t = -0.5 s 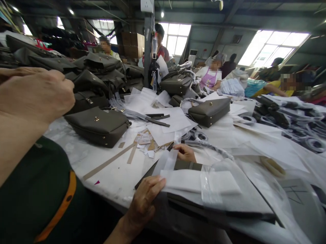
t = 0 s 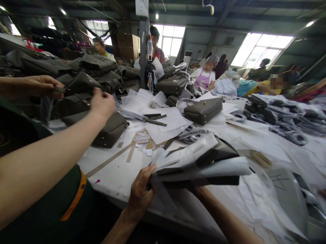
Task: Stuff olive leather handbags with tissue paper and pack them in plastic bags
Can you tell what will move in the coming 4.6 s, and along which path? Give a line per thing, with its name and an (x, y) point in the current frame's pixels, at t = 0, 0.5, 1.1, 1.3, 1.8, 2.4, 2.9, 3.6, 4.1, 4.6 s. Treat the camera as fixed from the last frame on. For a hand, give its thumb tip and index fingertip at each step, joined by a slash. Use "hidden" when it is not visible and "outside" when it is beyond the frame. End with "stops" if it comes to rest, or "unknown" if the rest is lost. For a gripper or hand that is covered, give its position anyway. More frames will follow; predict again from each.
olive handbag wrapped in white sheets: (196, 165) (216, 185) (212, 191) stops
translucent wrapping strip: (159, 173) (185, 194) (191, 198) (192, 203) (187, 200) (187, 204) (189, 213) (186, 216) (191, 212) (188, 190)
left hand: (154, 180)/(156, 167) (175, 191)/(186, 180) (179, 198)/(192, 192) (179, 198)/(191, 191) (178, 199)/(192, 192) (181, 202)/(194, 195) (182, 201)/(194, 193) (187, 202)/(191, 202) (184, 204)/(192, 204) (183, 191)/(184, 200)

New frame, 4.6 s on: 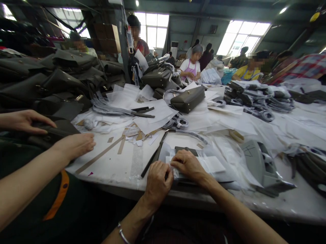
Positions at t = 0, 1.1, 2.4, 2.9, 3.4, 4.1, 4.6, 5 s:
translucent wrapping strip: (174, 168) (189, 163) (175, 165) (166, 166) (166, 168) (169, 165) (182, 167) (182, 167)
piece of clear tape: hidden hidden hidden (171, 163) (165, 162) (170, 153) hidden hidden
left hand: (169, 169)/(170, 176) (174, 176)/(178, 169) (178, 180)/(179, 170) (177, 181)/(179, 171) (175, 181)/(179, 171) (175, 180)/(179, 171) (173, 178)/(177, 169) (172, 178)/(176, 171)
right hand: (172, 163)/(173, 166) (294, 158)/(291, 159) unknown

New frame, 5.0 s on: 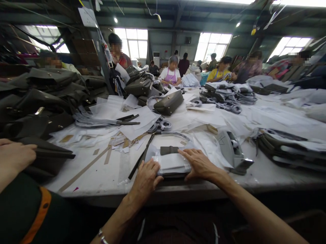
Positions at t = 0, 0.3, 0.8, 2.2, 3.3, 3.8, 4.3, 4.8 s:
brown hang tag with string: hidden hidden hidden (129, 140) (123, 140) (116, 136) (145, 136) (141, 136)
left hand: (158, 176)/(160, 168) (173, 174)/(171, 158) (182, 176)/(182, 157) (180, 175)/(180, 159) (128, 144)/(127, 144) (110, 132)/(111, 135) (142, 130)/(140, 134) (139, 132)/(138, 136)
right hand: (187, 180)/(179, 151) (184, 178)/(179, 151) (186, 172)/(183, 158) (184, 182)/(179, 160) (147, 154)/(146, 154) (150, 148)/(147, 145) (151, 145)/(148, 143) (151, 142)/(149, 139)

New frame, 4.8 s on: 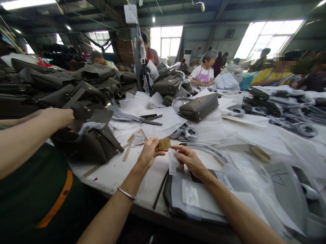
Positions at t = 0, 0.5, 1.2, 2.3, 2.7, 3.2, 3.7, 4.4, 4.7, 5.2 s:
brown hang tag with string: (164, 144) (160, 144) (167, 179) (185, 154) (180, 158) (176, 156) (183, 157) (182, 159) (183, 161) (175, 151)
left hand: (161, 137)/(159, 142) (157, 136)/(155, 141) (173, 163)/(171, 164) (173, 150)/(175, 152) (174, 154)/(176, 152) (172, 152)/(172, 154) (170, 148)/(171, 151) (170, 147)/(168, 151) stops
right hand: (174, 154)/(171, 148) (175, 156)/(174, 156) (176, 166)/(179, 168) (210, 138)/(209, 146) (184, 160)/(184, 161) (177, 158)/(176, 159) (186, 162)/(186, 158) (184, 166)/(185, 161) (187, 166)/(187, 163) (174, 148)/(175, 150)

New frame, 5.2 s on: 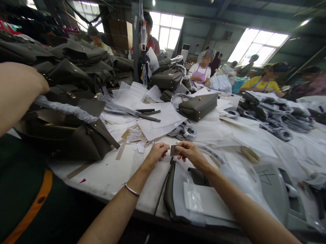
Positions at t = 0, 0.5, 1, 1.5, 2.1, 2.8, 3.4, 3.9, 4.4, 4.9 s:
olive handbag wrapped in white sheets: (206, 195) (206, 195) (206, 195) (205, 196) (205, 195) (209, 202) stops
brown hang tag with string: (174, 150) (170, 151) (169, 150) (165, 160) (162, 184) stops
coiled wrapped shoulder strap: hidden hidden hidden (182, 131) (191, 130) (191, 156) (186, 159) (186, 159) (187, 158) (192, 160)
narrow brown and white adhesive strip: hidden hidden hidden hidden hidden hidden hidden hidden (166, 129) (176, 139)
left hand: (171, 146)/(167, 150) (173, 149)/(172, 151) (171, 145)/(168, 149) (170, 146)/(167, 152) (192, 134)/(195, 136) (175, 149)/(179, 142) (164, 143)/(167, 143) (163, 135)/(164, 137) (165, 136)/(166, 137) (179, 142)/(173, 144)
right hand: (176, 148)/(176, 150) (166, 151)/(170, 152) (172, 143)/(174, 146) (182, 148)/(182, 150) (191, 148)/(189, 149) (191, 153)/(185, 147) (185, 154)/(179, 146) (184, 153)/(179, 146) (184, 154)/(179, 146) (186, 144)/(182, 136)

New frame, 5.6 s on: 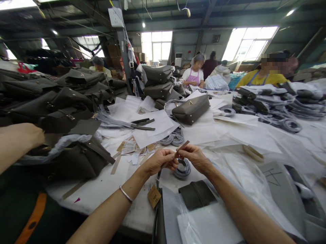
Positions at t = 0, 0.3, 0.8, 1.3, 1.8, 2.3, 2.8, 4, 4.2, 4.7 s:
narrow brown and white adhesive strip: (181, 148) (179, 149) (177, 150) (176, 153) (175, 154) (178, 165) (179, 161) (168, 166) (166, 167) (169, 159)
left hand: (176, 154)/(177, 159) (177, 156)/(177, 157) (176, 156)/(177, 156) (171, 159)/(174, 155) (176, 167)/(179, 166) (179, 174)/(183, 171) (179, 178)/(180, 173) (164, 165)/(162, 163) (166, 162)/(164, 162) (165, 161)/(162, 159)
right hand: (179, 152)/(177, 152) (176, 153)/(175, 150) (180, 147)/(177, 145) (179, 153)/(175, 150) (177, 152)/(176, 154) (181, 148)/(181, 150) (180, 150)/(181, 153) (174, 168)/(174, 162) (168, 172)/(166, 168) (173, 161)/(171, 159)

